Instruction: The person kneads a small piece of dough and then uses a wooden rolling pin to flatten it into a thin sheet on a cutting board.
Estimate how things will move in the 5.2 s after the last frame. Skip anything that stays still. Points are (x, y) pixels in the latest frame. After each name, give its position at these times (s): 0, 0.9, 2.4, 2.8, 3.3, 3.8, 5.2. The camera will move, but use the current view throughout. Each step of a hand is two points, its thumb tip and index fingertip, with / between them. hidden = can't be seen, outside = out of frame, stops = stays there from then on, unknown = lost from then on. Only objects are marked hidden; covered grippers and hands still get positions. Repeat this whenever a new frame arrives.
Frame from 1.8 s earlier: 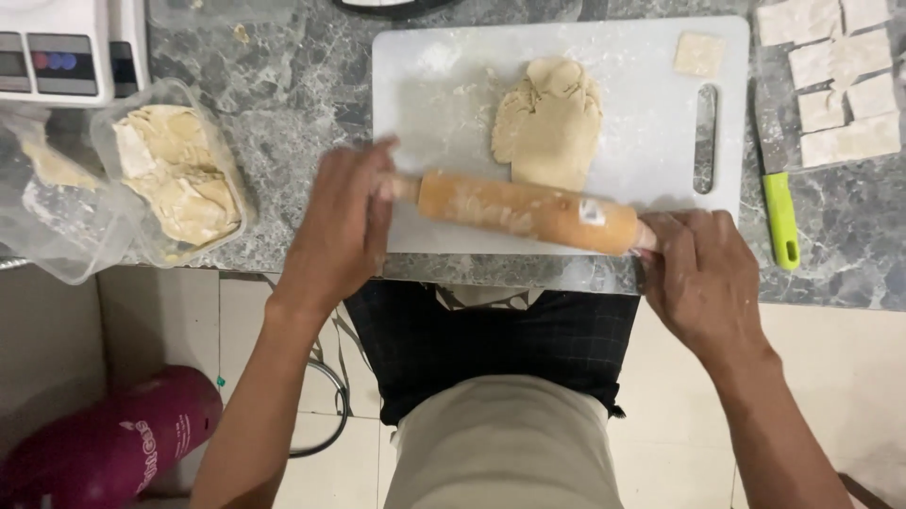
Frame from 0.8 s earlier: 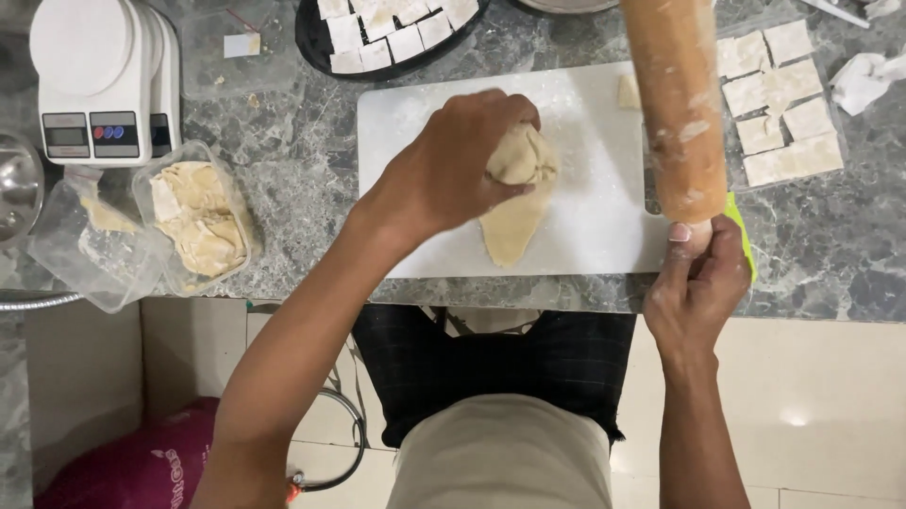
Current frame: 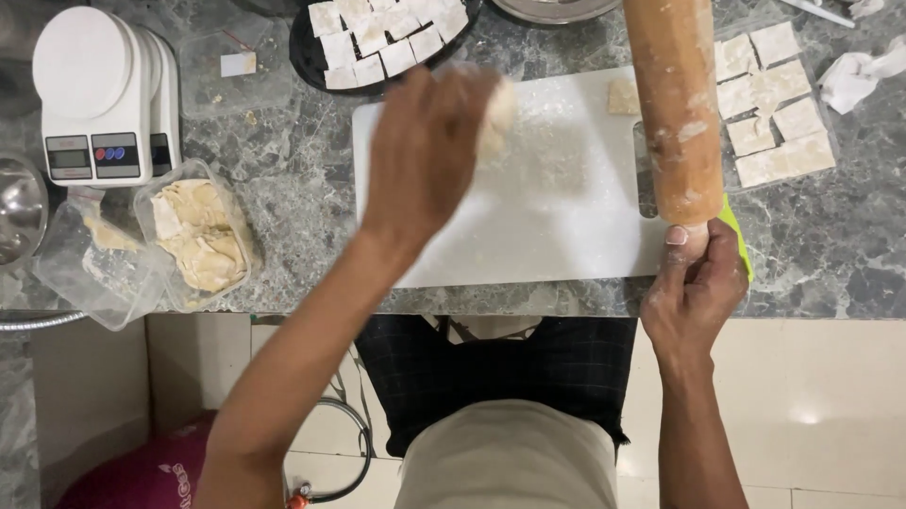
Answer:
wooden rolling pin: (677, 91) (563, 140) (474, 220) (468, 210) (478, 233) (477, 247) (476, 239)
flattened oval piece of dough: (494, 120) (423, 193) stops
left hand: (471, 105)/(489, 82) (359, 199)/(329, 146) (374, 202)/(365, 250) (359, 186)/(370, 201) (371, 203)/(349, 262) (367, 227)/(362, 279) (363, 219)/(371, 263)
right hand: (682, 230)/(685, 228) (675, 185)/(671, 223) (569, 174)/(613, 220) (579, 166)/(609, 210) (595, 182)/(631, 240) (587, 201)/(620, 252) (581, 192)/(612, 236)

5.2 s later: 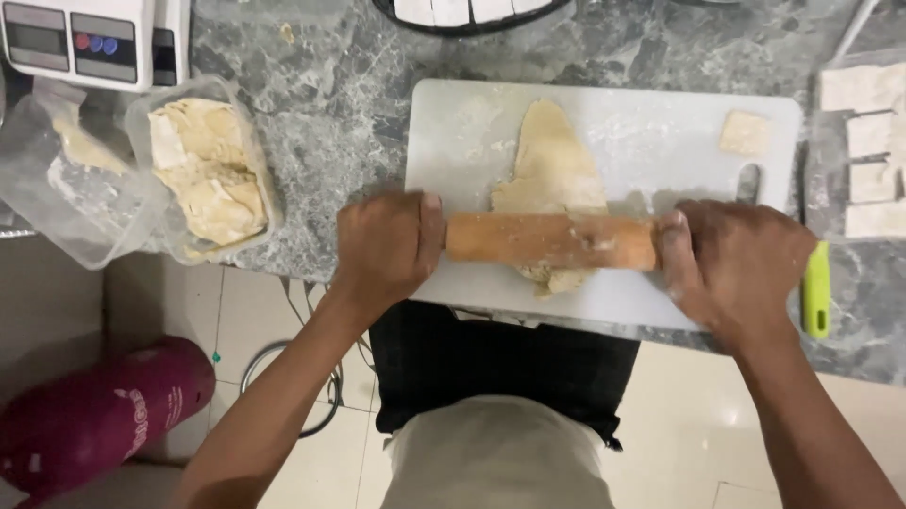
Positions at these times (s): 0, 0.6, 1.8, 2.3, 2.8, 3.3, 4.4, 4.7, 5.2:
wooden rolling pin: (552, 240) (565, 209) (561, 229) (564, 186) (566, 177) (558, 211) (562, 152) (563, 155) (553, 162)
left hand: (427, 195)/(421, 244) (423, 145)/(431, 164) (408, 194)/(434, 173) (408, 156)/(428, 142) (416, 134)/(428, 120) (420, 180)/(429, 144) (448, 32)/(459, 43) (449, 71)/(455, 87) (500, 138)/(483, 139)
right hand: (683, 210)/(703, 264) (682, 161)/(712, 228) (717, 183)/(715, 220) (708, 133)/(712, 180) (708, 157)/(731, 196) (701, 182)/(713, 196) (690, 85)/(694, 109) (697, 68)/(721, 115) (657, 135)/(667, 167)

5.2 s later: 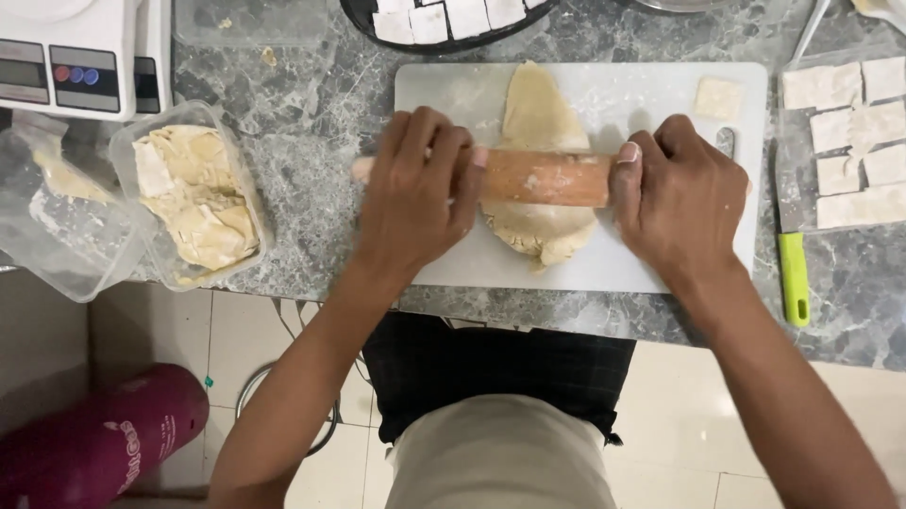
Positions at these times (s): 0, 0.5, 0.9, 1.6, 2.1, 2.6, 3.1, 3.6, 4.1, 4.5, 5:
wooden rolling pin: (535, 177) (546, 155) (550, 173) (551, 180) (551, 139) (549, 126) (547, 176) (545, 162) (544, 134) (540, 162) (533, 172)
left hand: (483, 157)/(467, 159) (495, 95)/(469, 141) (509, 136)/(490, 148) (507, 148)/(498, 140) (512, 87)/(501, 101) (519, 55)/(516, 49) (514, 161)/(497, 152) (508, 148)/(496, 142) (513, 107)/(503, 100) (475, 145)/(466, 151) (420, 99)/(426, 142)
right hand: (632, 147)/(644, 175) (622, 117)/(659, 165) (591, 145)/(615, 145) (583, 161)/(593, 145) (582, 85)/(593, 80) (579, 53)/(595, 71) (574, 158)/(593, 152) (570, 137)/(576, 123) (575, 91)/(577, 85) (585, 137)/(590, 116) (652, 117)/(678, 155)

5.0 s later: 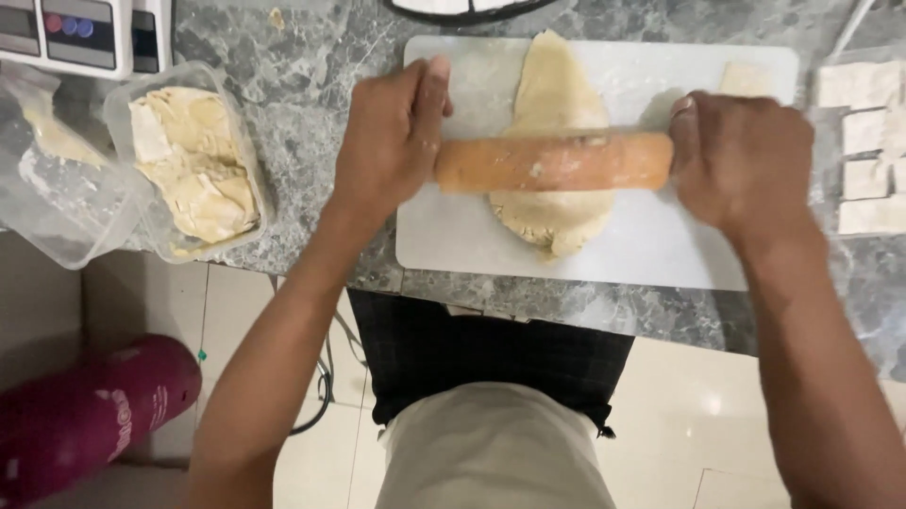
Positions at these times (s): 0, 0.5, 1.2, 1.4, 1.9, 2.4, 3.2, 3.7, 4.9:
wooden rolling pin: (553, 163) (551, 176) (547, 183) (546, 186) (548, 211) (576, 152) (565, 187) (557, 190) (564, 205)
left hand: (444, 77)/(445, 124) (442, 95)/(421, 147) (427, 121)/(421, 158) (427, 142)/(410, 192) (419, 171)/(410, 207) (434, 97)/(413, 172) (433, 153)/(414, 198) (427, 157)/(411, 201) (443, 145)/(422, 185)
right hand: (681, 111)/(702, 153) (684, 138)/(703, 185) (680, 152)/(685, 207) (680, 159)/(689, 216) (697, 183)/(692, 223) (735, 117)/(733, 189) (704, 160)/(711, 204) (694, 152)/(704, 207) (705, 165)/(699, 218)

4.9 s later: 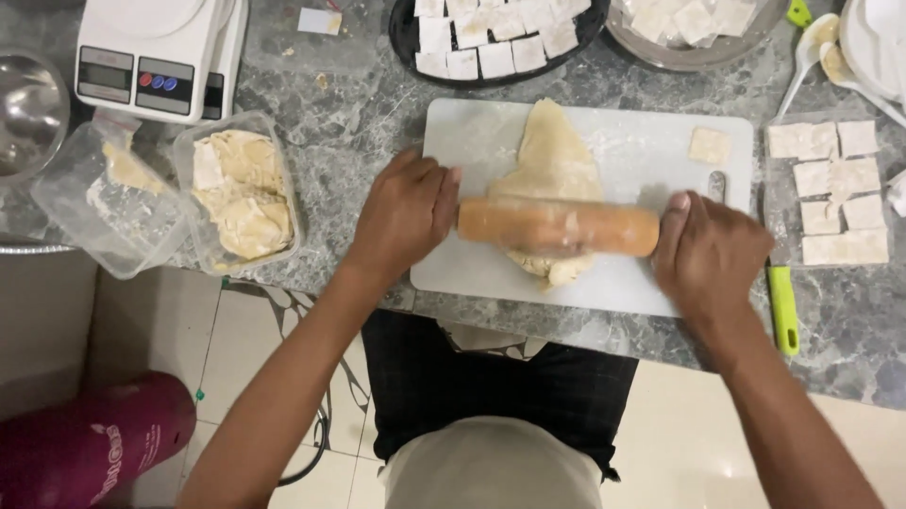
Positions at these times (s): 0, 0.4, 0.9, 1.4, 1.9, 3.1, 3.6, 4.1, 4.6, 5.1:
wooden rolling pin: (558, 226) (558, 220) (561, 198) (556, 180) (554, 201) (556, 175) (553, 175) (548, 196) (545, 206) (548, 205)
left hand: (454, 171)/(434, 206) (449, 162)/(436, 198) (453, 145)/(439, 173) (429, 126)/(420, 175) (442, 153)/(425, 190) (442, 58)/(441, 73) (440, 63)/(396, 11) (444, 95)/(387, 35) (442, 112)/(382, 48) (443, 119)/(384, 54)
right hand: (678, 194)/(678, 241) (678, 186)/(681, 230) (675, 172)/(687, 211) (687, 135)/(704, 192) (675, 170)/(684, 210) (666, 104)/(684, 149) (666, 101)/(678, 137) (675, 128)/(684, 155) (679, 146)/(686, 179) (682, 149)/(687, 181)

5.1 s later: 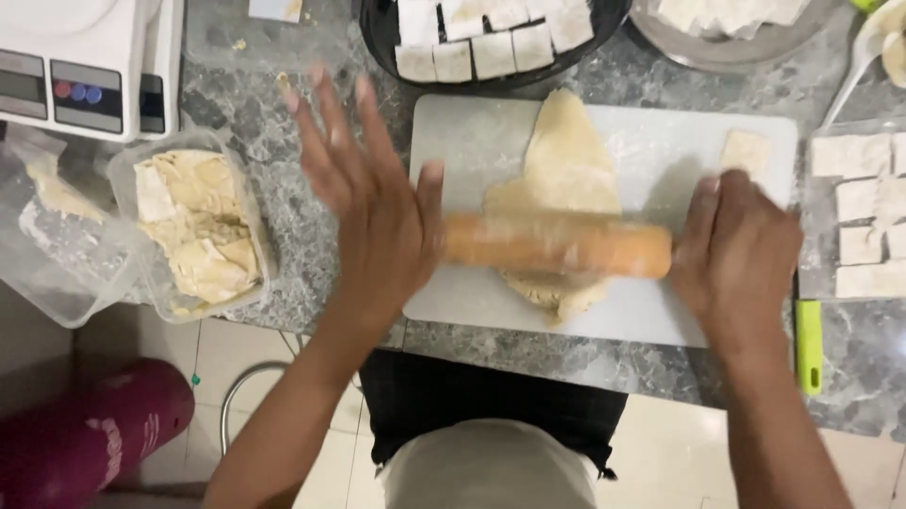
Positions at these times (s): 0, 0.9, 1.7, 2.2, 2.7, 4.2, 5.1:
wooden rolling pin: (556, 245) (557, 251) (551, 202) (548, 216) (545, 225) (547, 248) (544, 221)
left hand: (433, 150)/(357, 69) (432, 163)/(363, 85) (413, 111)/(321, 43) (415, 132)/(326, 57) (418, 150)/(334, 79) (408, 186)/(341, 120) (392, 172)/(355, 101)
right hand: (713, 172)/(716, 208) (710, 184)/(712, 220) (692, 134)/(700, 173) (682, 161)/(689, 190) (675, 179)/(682, 204) (694, 223)/(685, 225) (682, 202)/(685, 207)

